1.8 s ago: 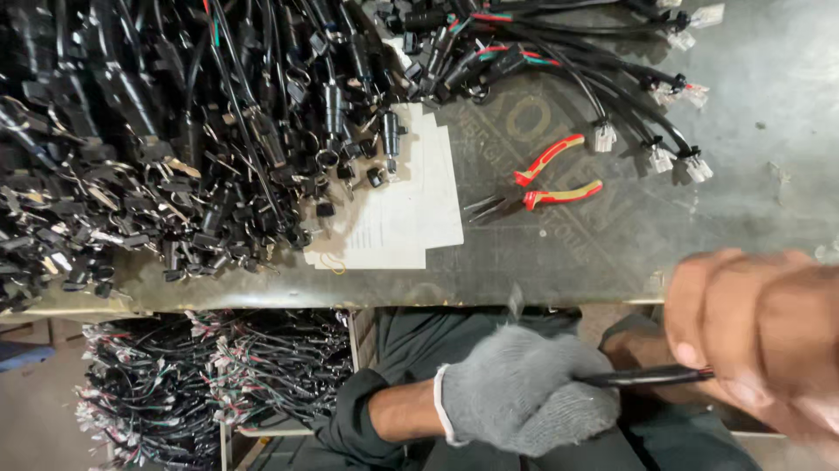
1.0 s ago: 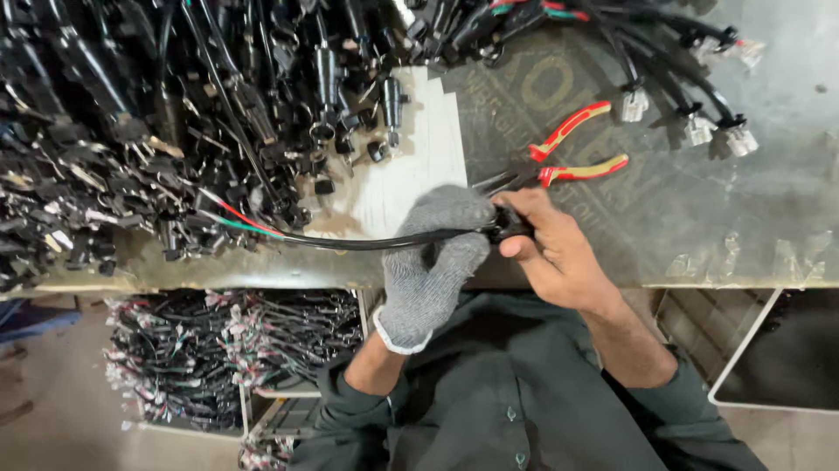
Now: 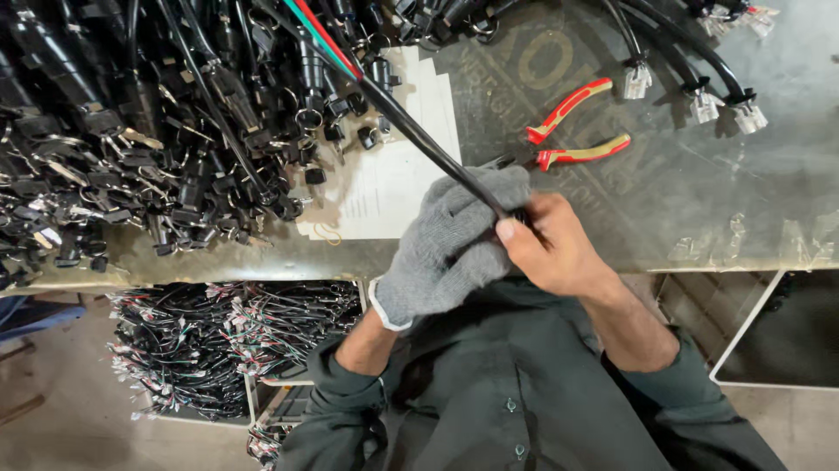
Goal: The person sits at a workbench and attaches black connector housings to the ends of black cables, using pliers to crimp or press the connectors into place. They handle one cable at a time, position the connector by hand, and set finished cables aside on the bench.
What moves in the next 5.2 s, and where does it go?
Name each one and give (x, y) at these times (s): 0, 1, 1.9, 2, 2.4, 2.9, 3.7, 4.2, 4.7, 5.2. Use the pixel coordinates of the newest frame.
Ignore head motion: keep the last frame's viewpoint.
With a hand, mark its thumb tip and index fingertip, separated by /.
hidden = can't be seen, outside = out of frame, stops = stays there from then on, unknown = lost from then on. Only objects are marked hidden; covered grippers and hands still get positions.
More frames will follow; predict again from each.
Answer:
red and yellow pliers: (551, 145) (549, 145) (513, 221) (513, 218) (510, 217) (521, 229) (523, 239) (504, 185) (523, 150) (523, 150)
black cable with key switch: (443, 160) (417, 133) (526, 148) (527, 153) (536, 164) (563, 163) (568, 193) hidden hidden hidden
black cable with key switch: (619, 20) (619, 20) (619, 20) (619, 20) (619, 20) (619, 20) (619, 20) (619, 20) (621, 40) (624, 60)
left hand: (501, 258)/(507, 198) (433, 199)/(448, 162) (476, 275)/(467, 186) (485, 289)/(472, 195) (496, 266)/(452, 192) (478, 245)/(455, 192) (495, 300)/(498, 212) (403, 220)/(370, 157) (387, 179)/(329, 85) (494, 179)/(438, 86)
right hand: (505, 229)/(487, 223) (529, 195)/(551, 120) (479, 217)/(504, 197) (486, 219)/(500, 198) (476, 214)/(501, 200) (513, 233)/(523, 214) (462, 237)/(498, 222) (490, 206)/(513, 165) unknown

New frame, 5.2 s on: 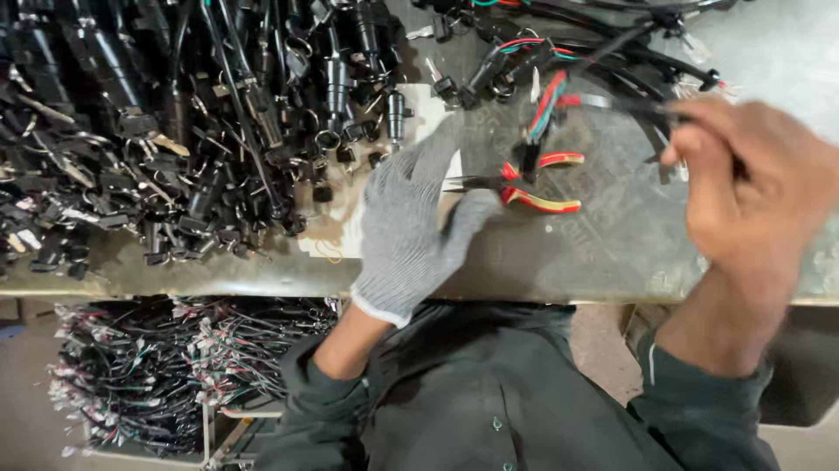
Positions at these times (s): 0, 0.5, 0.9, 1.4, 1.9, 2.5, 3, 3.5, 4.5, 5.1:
black cable with key switch: (629, 109) (613, 158) (625, 177) (462, 254) (413, 255) (593, 266) (378, 249) (371, 240) (392, 279) (410, 135)
black cable with key switch: (610, 50) (546, 25) (574, 26) (574, 26) (574, 26) hidden hidden hidden hidden hidden
left hand: (497, 207)/(454, 119) (495, 99)/(442, 29) (548, 280)/(555, 272) (498, 307)/(506, 269) (456, 266)/(470, 246) (518, 301)/(523, 271) (462, 251)/(447, 215) (476, 269)/(457, 188) (488, 312)/(498, 282) (451, 221)/(466, 190)
right hand: (690, 125)/(681, 122) (675, 181)/(656, 169) (674, 175)/(678, 169) (509, 317)/(495, 308) (489, 301)/(503, 289) (798, 255)/(724, 247) (479, 254)/(481, 220) (500, 261)/(486, 225) (495, 306)/(467, 292) (475, 254)/(518, 186)

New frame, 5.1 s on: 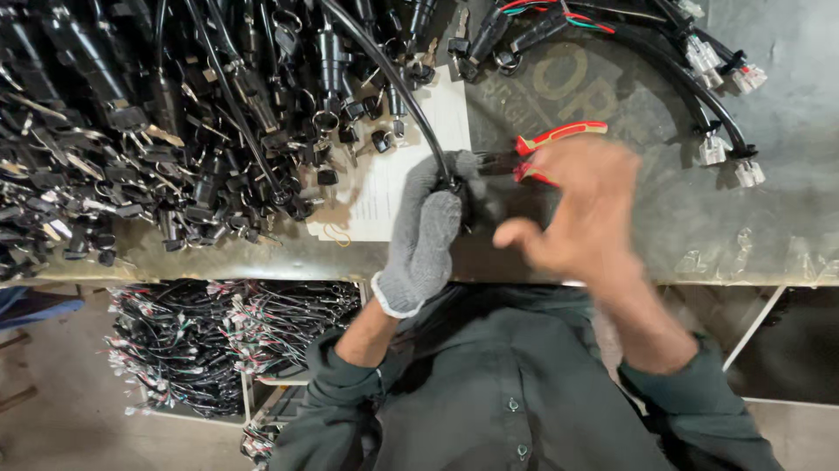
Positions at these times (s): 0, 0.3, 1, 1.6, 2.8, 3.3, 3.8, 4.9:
red and yellow pliers: (532, 154) (545, 160) (528, 230) (526, 228) (537, 245) (529, 205) (555, 168) (555, 168)
black cable with key switch: (414, 111) (492, 128) (539, 148) (504, 151) (565, 158) (523, 103) hidden hidden
black cable with key switch: (655, 48) (655, 48) (655, 48) (655, 48) (655, 48) (655, 48) (626, 34) (477, 262)
left hand: (460, 203)/(477, 169) (481, 227)/(496, 202) (480, 291)/(474, 207) (511, 276)/(473, 203) (510, 301)/(511, 219) (451, 246)/(434, 204) (224, 176)/(101, 151) (408, 266)/(443, 243)
right hand: (487, 235)/(533, 162) (529, 192)/(559, 150) (516, 224)/(531, 208) (509, 237)/(523, 205) (481, 238)/(510, 224) (513, 212)/(536, 184) (613, 65)/(607, 51) (474, 268)/(485, 254)

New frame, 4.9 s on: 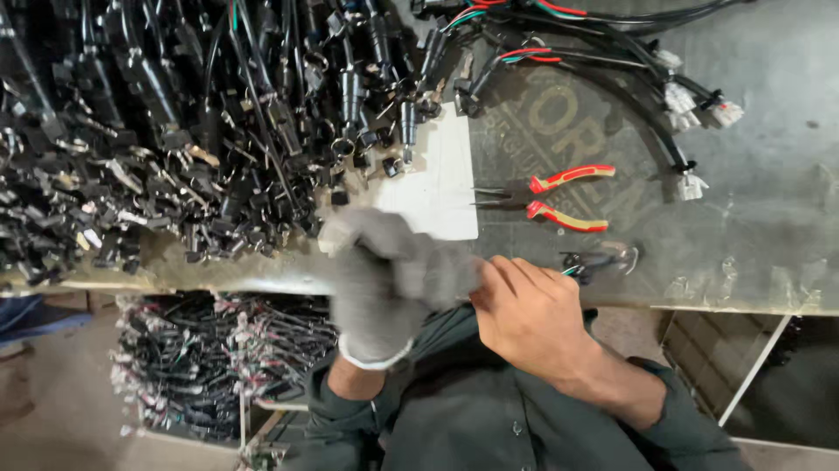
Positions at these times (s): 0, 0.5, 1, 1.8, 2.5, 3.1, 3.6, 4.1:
black cable with key switch: (475, 272) (633, 368) (479, 238) (398, 223) (383, 214) (404, 186) (422, 200) (464, 143)
left hand: (412, 278)/(445, 259) (604, 399)/(622, 378) (467, 243)/(496, 233) (501, 267)/(468, 186) (486, 264)/(487, 199) (493, 250)/(452, 175) (498, 282)/(508, 250) (500, 236)/(511, 212)
right hand: (474, 287)/(484, 273) (737, 391)/(722, 405) (535, 220)/(512, 197) (525, 255)/(512, 226) (513, 261)/(503, 228) (505, 244)/(495, 221) (504, 271)/(475, 238) (512, 244)/(509, 208)

